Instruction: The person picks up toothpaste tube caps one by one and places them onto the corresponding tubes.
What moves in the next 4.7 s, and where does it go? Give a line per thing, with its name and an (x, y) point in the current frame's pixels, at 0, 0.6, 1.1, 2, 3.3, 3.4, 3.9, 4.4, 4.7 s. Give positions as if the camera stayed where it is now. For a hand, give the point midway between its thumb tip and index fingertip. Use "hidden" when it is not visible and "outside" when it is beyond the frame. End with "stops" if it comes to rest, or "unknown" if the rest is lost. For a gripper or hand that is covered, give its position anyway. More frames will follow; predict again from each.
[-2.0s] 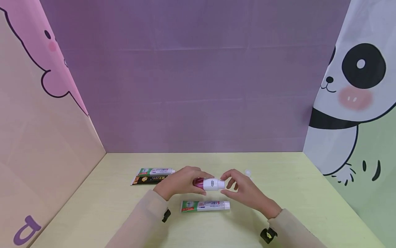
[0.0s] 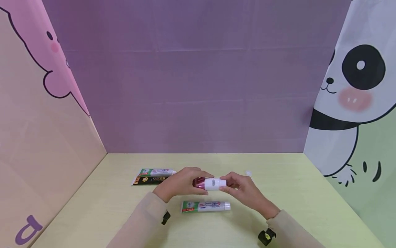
pink and white toothpaste tube: (200, 183) (202, 183) (202, 181) (203, 187) (202, 193) stops
white toothpaste cap: (223, 183) (228, 182) (228, 180) (229, 187) (227, 193) stops
left hand: (204, 185) (187, 182) (185, 181) (188, 186) (188, 192) (188, 191) (185, 188) (173, 180) (166, 180)
right hand: (214, 184) (219, 183) (219, 179) (220, 187) (219, 192) (220, 192) (222, 188) (228, 181) (233, 179)

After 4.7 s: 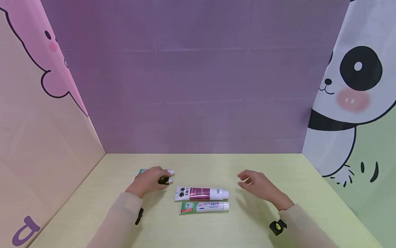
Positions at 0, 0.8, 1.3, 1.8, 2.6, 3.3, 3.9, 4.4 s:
black toothpaste tube: (152, 180) (153, 182) (153, 182) (155, 179) (164, 175) (172, 173) (180, 172) (187, 175)
white toothpaste cap: (249, 182) (249, 182) (249, 182) (249, 182) (249, 183) (249, 181) (241, 178) (235, 177)
left hand: (164, 181) (155, 182) (155, 183) (157, 178) (166, 173) (173, 171) (182, 172) (189, 174)
right hand: (232, 179) (239, 178) (239, 179) (240, 180) (241, 183) (241, 181) (233, 177) (229, 177)

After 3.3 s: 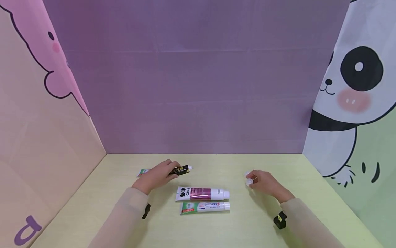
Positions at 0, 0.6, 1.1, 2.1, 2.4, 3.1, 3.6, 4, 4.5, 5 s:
black toothpaste tube: (173, 172) (181, 172) (188, 175) (200, 178) stops
white toothpaste cap: (249, 181) (242, 178) (236, 177) (226, 176) (224, 176) stops
left hand: (174, 171) (183, 172) (190, 174) (201, 177) stops
right hand: (241, 181) (234, 177) (229, 177) (220, 177) stops

